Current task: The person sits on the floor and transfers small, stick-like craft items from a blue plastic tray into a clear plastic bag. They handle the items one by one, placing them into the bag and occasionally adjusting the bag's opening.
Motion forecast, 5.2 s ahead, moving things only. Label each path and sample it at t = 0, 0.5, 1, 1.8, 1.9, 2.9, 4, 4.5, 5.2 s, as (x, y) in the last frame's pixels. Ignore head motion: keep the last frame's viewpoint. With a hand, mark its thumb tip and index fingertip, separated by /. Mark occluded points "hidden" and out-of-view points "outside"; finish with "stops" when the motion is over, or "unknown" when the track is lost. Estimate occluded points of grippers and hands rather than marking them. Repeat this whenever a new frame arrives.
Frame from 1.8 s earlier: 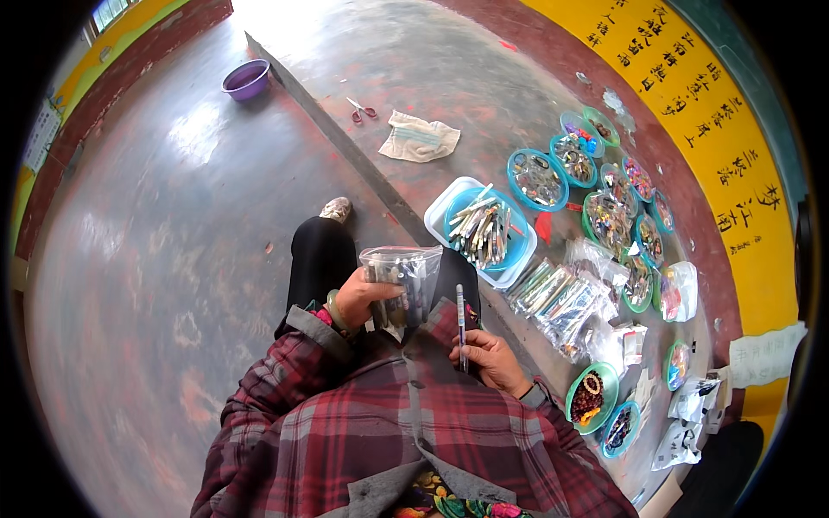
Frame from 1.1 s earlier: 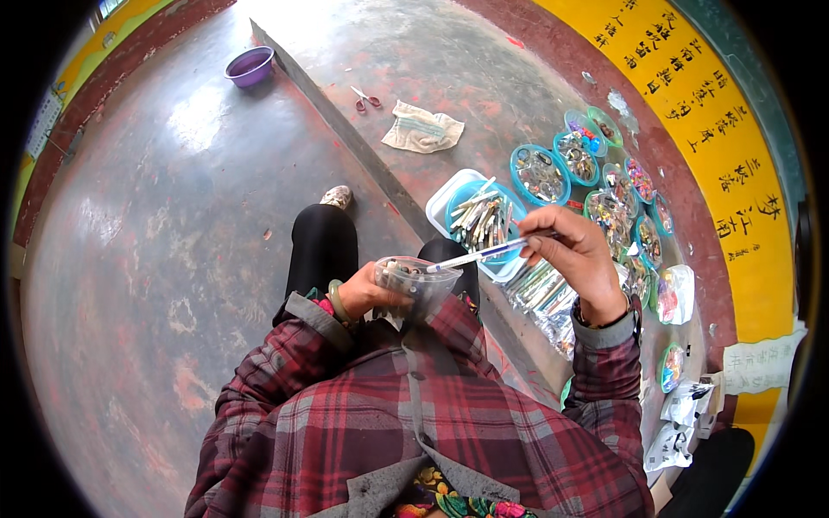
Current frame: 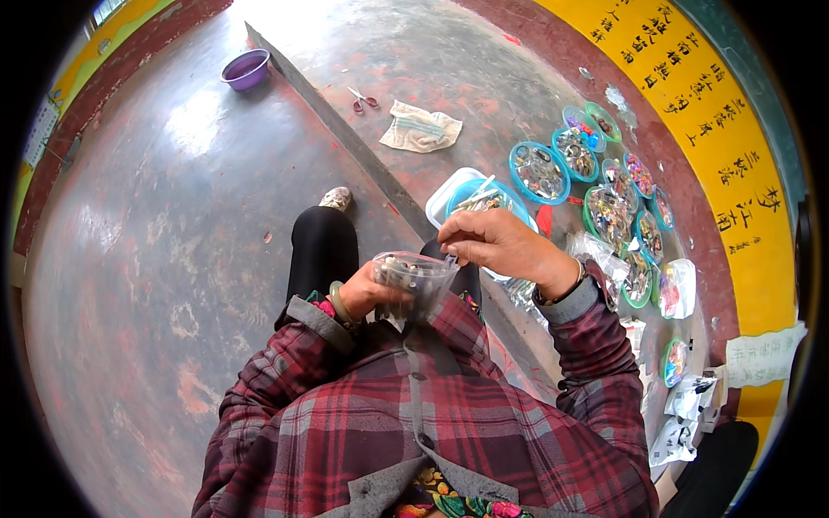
clear zip bag of pens: (412, 287) (408, 285) (406, 283) (406, 283) (404, 282) (425, 299) (421, 299) (405, 316) (379, 333)
left hand: (410, 300)/(426, 264) (405, 298)/(421, 261) (404, 292)/(419, 255) (399, 289)/(416, 258) (399, 286)/(416, 255) (425, 328)/(443, 270) (406, 294)/(418, 275) (403, 336)/(411, 305) (382, 344)/(386, 315)
right hand: (455, 250)/(446, 243) (445, 266)/(439, 260) (448, 267)/(439, 254) (443, 263)/(441, 252) (443, 264)/(442, 252) (479, 290)/(447, 274) (436, 300)/(421, 264) (419, 316)/(410, 285) (392, 341)/(376, 307)

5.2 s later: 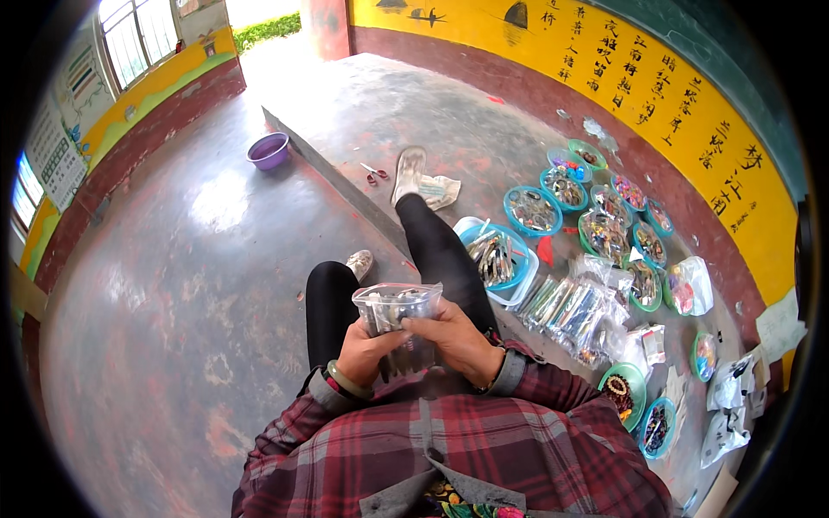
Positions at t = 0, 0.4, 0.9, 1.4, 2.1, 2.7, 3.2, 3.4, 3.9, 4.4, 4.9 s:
clear zip bag of pens: (399, 324) (400, 318) (392, 302) (374, 284) (373, 296) (398, 291) (419, 300) (423, 304) stops
pink and white pen: hidden hidden hidden hidden hidden (509, 273) (490, 235) (462, 236) (444, 253) (429, 281) hidden
left hand: (402, 337)/(404, 314) (404, 335)/(407, 312) (397, 314)/(403, 289) (376, 293)/(379, 267) (378, 306)/(379, 283) (402, 298)/(408, 283) (421, 309)/(423, 299) (424, 316)/(427, 306) (428, 318)/(431, 311) stops
right hand: (408, 322)/(395, 299) (409, 314)/(400, 302) (402, 302)/(392, 286) (516, 274)/(518, 268) (521, 258)/(522, 258) (507, 278)/(513, 251) (491, 228)/(491, 210) (465, 222)/(480, 194) (453, 232)/(452, 217) (434, 263)/(435, 254) (426, 283)/(430, 284)

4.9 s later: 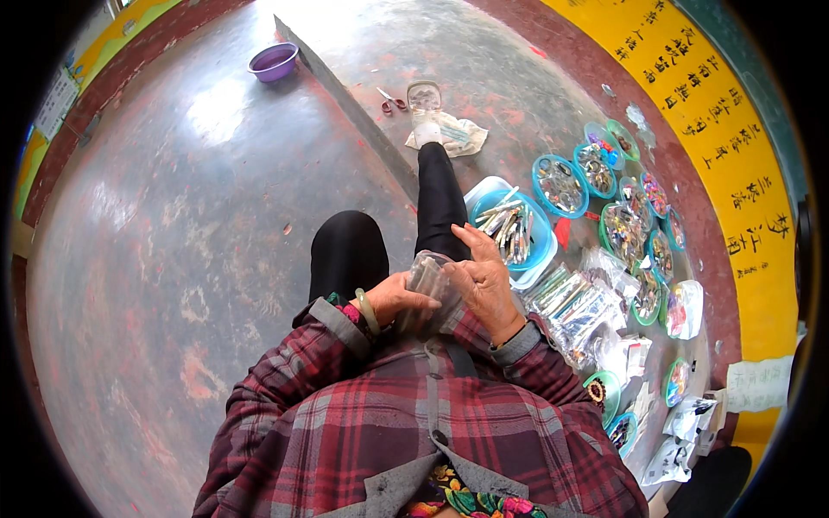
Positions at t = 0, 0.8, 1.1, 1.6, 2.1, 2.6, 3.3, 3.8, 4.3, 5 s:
clear zip bag of pens: (431, 293) (417, 282) (418, 283) (417, 283) (424, 284) (428, 290) (431, 292) (432, 293) (432, 293) (421, 292)
cream and white pen: hidden hidden hidden hidden (531, 235) (485, 217) (451, 241) (448, 245) (444, 253) hidden
left hand: (436, 304)/(437, 295) (417, 282)/(418, 281) (419, 284)/(419, 281) (417, 283)/(417, 280) (424, 291)/(420, 282) (427, 301)/(429, 289) (430, 305)/(429, 294) (432, 304)/(431, 295) (432, 307)/(433, 295) (427, 295)/(433, 285)
right hand: (444, 271)/(446, 269) (510, 246)/(516, 246) (513, 241)/(512, 241) (524, 255)/(527, 260) (526, 241)/(540, 216) (483, 217)/(494, 186) (455, 232)/(477, 190) (451, 239)/(469, 198) (447, 250)/(456, 213) (436, 265)/(432, 262)

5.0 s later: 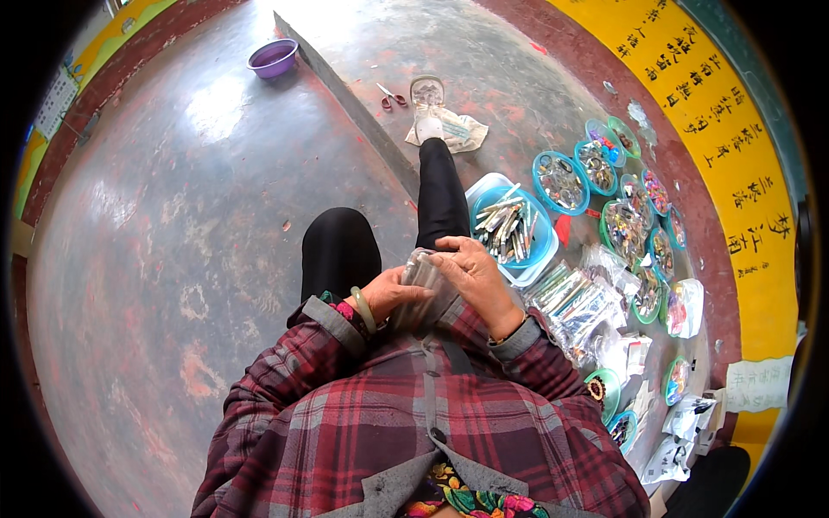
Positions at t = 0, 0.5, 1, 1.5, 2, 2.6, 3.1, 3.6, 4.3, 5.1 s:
clear zip bag of pens: (421, 289) (423, 294) (412, 280) (416, 283) (418, 284) (417, 283) (411, 276) (416, 281) (426, 289) (427, 290)
white pen: hidden hidden hidden hidden hidden (537, 250) (495, 325) (492, 278) (487, 226) (477, 234)
left hand: (428, 292)/(434, 282) (427, 304)/(432, 282) (413, 286)/(418, 268) (418, 292)/(425, 269) (419, 292)/(424, 275) (416, 289)/(420, 273) (412, 276)/(418, 259) (414, 284)/(420, 266) (423, 301)/(431, 281) (424, 304)/(431, 283)
right hand: (437, 262)/(432, 259) (437, 273)/(428, 264) (523, 237)/(526, 247) (519, 239)/(523, 257) (532, 240)/(531, 242) (565, 258)/(561, 261) (508, 291)/(497, 292) (508, 297)/(495, 279) (521, 221)/(516, 211) (503, 201)/(494, 189)

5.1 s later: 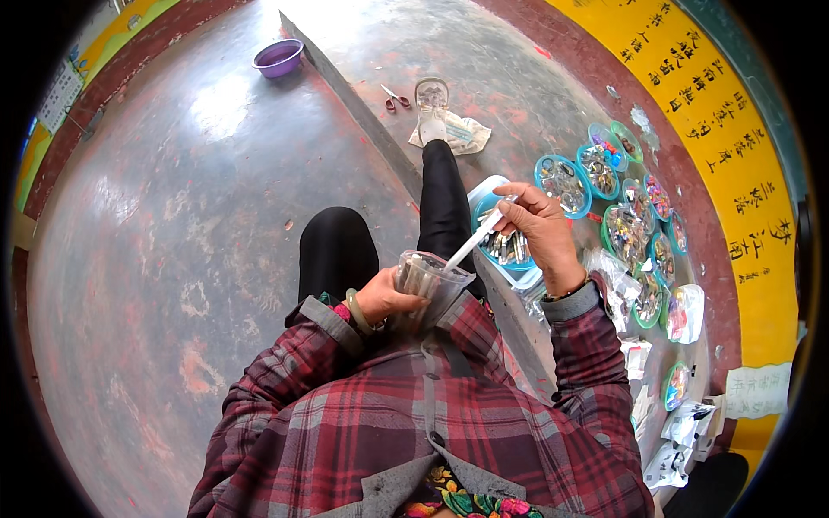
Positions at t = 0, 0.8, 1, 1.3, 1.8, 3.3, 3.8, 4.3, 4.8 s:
clear zip bag of pens: (427, 290) (426, 288) (422, 285) (422, 285) (421, 291) (414, 283) (412, 282) (419, 285) (426, 291)
white pen: (478, 234) (452, 262) (443, 279) hidden hidden hidden hidden hidden hidden
dark blue pen: hidden hidden hidden hidden hidden (550, 245) (499, 312) (486, 271) (478, 241)
left hand: (424, 304)/(432, 283) (423, 289)/(433, 279) (421, 284)/(431, 273) (421, 282)/(430, 274) (421, 288)/(430, 277) (411, 285)/(421, 269) (410, 282)/(421, 268) (418, 289)/(428, 274) (419, 280)/(432, 278)
right hand: (504, 203)/(495, 191) (459, 241)/(462, 229) (448, 253)/(449, 246) (453, 258)/(449, 252) (442, 282)/(444, 260) (569, 256)/(569, 254) (515, 289)/(507, 287) (516, 290)/(507, 282) (506, 228)/(501, 225)

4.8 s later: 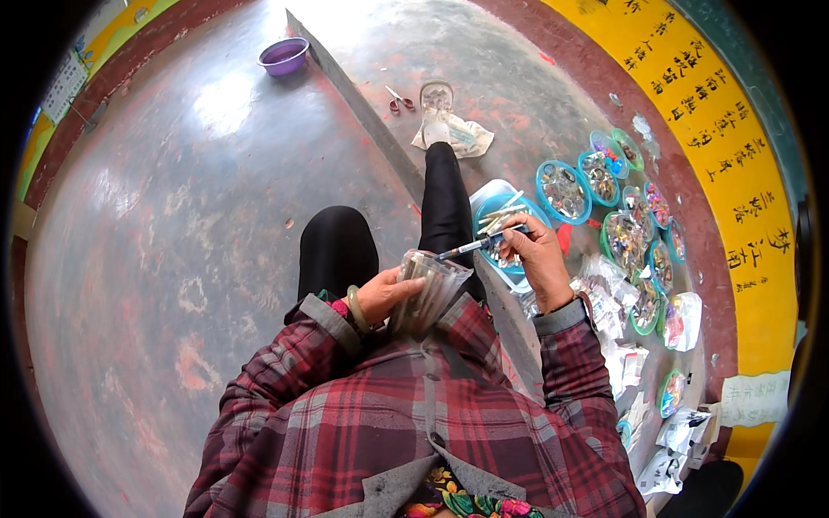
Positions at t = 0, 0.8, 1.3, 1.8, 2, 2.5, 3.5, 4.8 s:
dark blue pen: (479, 243) (468, 240) (460, 243) (453, 250) (445, 252) hidden hidden hidden
left hand: (420, 281)/(433, 279) (414, 266)/(436, 281) (409, 256)/(437, 268) (409, 258)/(437, 271) (406, 256)/(434, 274) (407, 255)/(437, 274) (409, 269)/(425, 252) (401, 318)/(431, 252)
right hand: (507, 231)/(503, 228) (482, 211)/(481, 219) (472, 221)/(471, 226) (457, 231)/(459, 237) (436, 246)/(438, 246) (441, 257)/(446, 261) (465, 265)/(447, 243) (416, 316)/(405, 299)

